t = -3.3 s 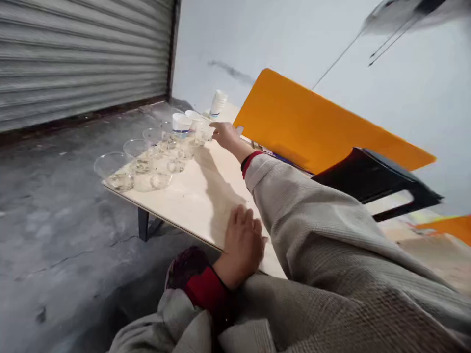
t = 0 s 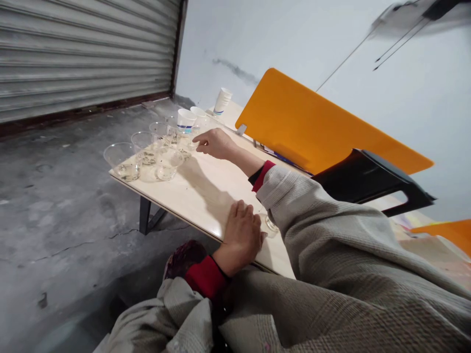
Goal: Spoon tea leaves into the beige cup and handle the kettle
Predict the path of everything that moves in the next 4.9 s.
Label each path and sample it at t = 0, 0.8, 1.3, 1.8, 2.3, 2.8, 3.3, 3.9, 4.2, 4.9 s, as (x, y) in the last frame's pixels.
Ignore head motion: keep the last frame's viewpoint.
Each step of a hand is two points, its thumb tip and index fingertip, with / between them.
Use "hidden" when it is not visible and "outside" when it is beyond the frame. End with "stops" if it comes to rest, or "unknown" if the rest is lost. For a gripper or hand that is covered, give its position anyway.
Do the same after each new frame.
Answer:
clear plastic cup with tea: (271, 222) (271, 222) (271, 222) (271, 222) (271, 222) (271, 222) (279, 215) (226, 179) (170, 172) (155, 170)
clear plastic cup with tea: (164, 164) (165, 164) (168, 161) (172, 158) stops
left hand: (265, 232)/(257, 216) (264, 233)/(256, 216) (264, 232)/(256, 217) (263, 232)/(255, 216) (259, 228)/(254, 215) (255, 221)/(251, 210) (252, 219)/(249, 210) (258, 227)/(253, 223) (251, 225)/(253, 220) (253, 227)/(267, 211)
right hand: (200, 149)/(192, 141) (179, 163)/(175, 168) unknown

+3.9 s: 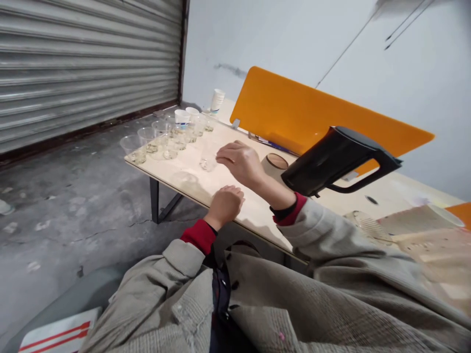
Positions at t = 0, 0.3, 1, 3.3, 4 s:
clear plastic cup with tea: (210, 158) (168, 156) (158, 157) (156, 161) (156, 161)
left hand: (243, 200)/(241, 199) (238, 200)/(242, 197) (240, 201)/(252, 187) (243, 202)/(249, 201) (242, 201)/(248, 202)
right hand: (218, 157)/(213, 163) (174, 157)/(174, 165) (164, 156)/(164, 164) (210, 117)/(210, 121) (211, 115)/(212, 113)

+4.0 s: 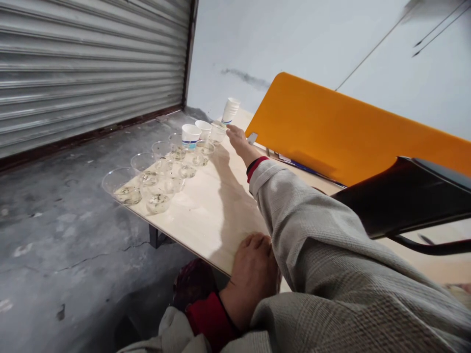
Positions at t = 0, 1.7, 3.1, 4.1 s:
left hand: (274, 257)/(281, 256) (281, 262)/(278, 255) stops

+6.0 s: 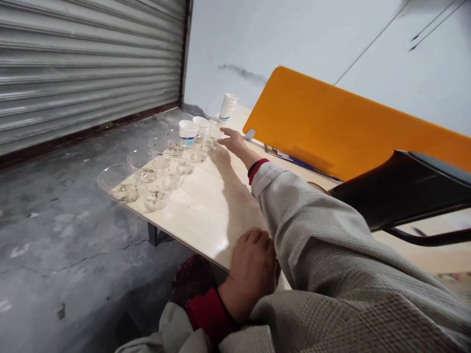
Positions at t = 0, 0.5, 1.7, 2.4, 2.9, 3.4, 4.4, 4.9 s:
empty clear plastic cup: hidden hidden hidden hidden outside outside outside (317, 246)
left hand: (279, 260)/(276, 252) (278, 259)/(276, 251) (277, 254)/(270, 245) (267, 243)/(264, 236) (264, 237)/(261, 225) (266, 234)/(260, 223) (265, 236)/(260, 224) (266, 238)/(262, 228)
right hand: (217, 142)/(219, 129) (217, 143)/(220, 128) (239, 126)/(243, 109) outside/(468, 267) outside outside outside (311, 226)/(299, 228)

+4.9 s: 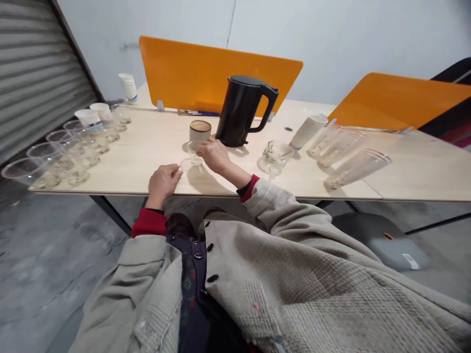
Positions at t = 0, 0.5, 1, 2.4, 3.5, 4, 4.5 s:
beige ceramic tea cup: (200, 133) (200, 133) (199, 135) (212, 167) (202, 171) stops
round wooden lid: (200, 126) (200, 126) (199, 127) (215, 154) (203, 161) stops
left hand: (179, 172)/(180, 169) (181, 174)/(181, 167) (191, 177)/(187, 159) (180, 173)/(179, 166) (178, 173)/(179, 166) (178, 173)/(179, 167) (184, 174)/(182, 164)
right hand: (198, 151)/(197, 157) (211, 135)/(205, 127) (192, 131)/(201, 120) (207, 164)/(213, 144) (197, 169)/(202, 154) stops

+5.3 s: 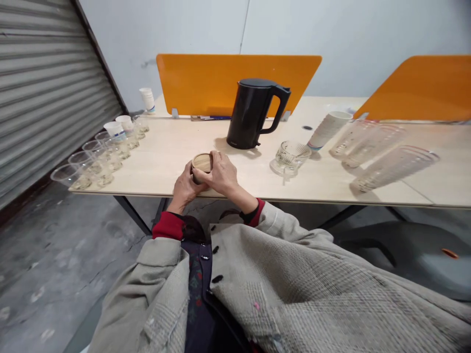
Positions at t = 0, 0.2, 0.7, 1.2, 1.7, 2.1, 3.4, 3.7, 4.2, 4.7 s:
beige ceramic tea cup: (202, 172) (203, 171) (207, 171) (206, 171) (206, 171) (208, 174) (213, 178) stops
round wooden lid: (203, 163) (207, 156) (235, 153) (243, 169) stops
long gold spoon: (284, 175) (284, 175) (284, 175) (284, 175) (290, 165) (307, 148) (220, 171) (217, 169) (220, 164) (228, 145)
left hand: (208, 184)/(195, 161) (209, 183)/(196, 161) (212, 184)/(198, 161) (211, 185)/(195, 160) (211, 184)/(196, 163) (211, 189)/(197, 165) (217, 191)/(201, 169) stops
right hand: (192, 168)/(207, 156) (196, 159)/(207, 158) (227, 150)/(232, 149) (242, 169)/(253, 158) (296, 151)/(297, 151) (326, 147)/(318, 149) (230, 163)/(222, 169) (225, 159)/(221, 168) (233, 140)/(235, 148) (251, 125)/(249, 135)

